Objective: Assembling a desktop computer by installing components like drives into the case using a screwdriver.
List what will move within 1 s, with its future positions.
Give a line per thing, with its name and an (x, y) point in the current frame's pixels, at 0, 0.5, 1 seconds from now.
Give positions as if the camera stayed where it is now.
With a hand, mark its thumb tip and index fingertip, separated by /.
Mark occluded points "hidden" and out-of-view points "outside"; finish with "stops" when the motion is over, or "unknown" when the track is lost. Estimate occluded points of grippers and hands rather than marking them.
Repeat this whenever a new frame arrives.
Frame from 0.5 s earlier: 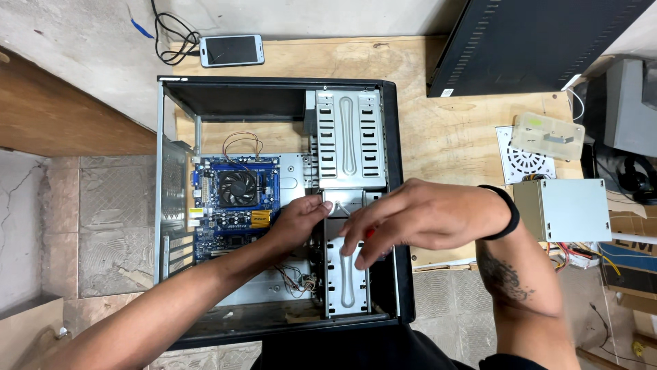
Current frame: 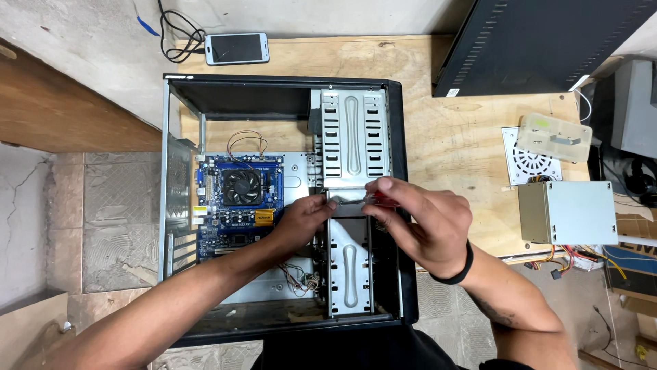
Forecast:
red-handled screwdriver: (378, 199) (370, 206) (358, 206)
right hand: (372, 212)/(377, 185) (383, 219)/(361, 220) (374, 221)/(359, 224)

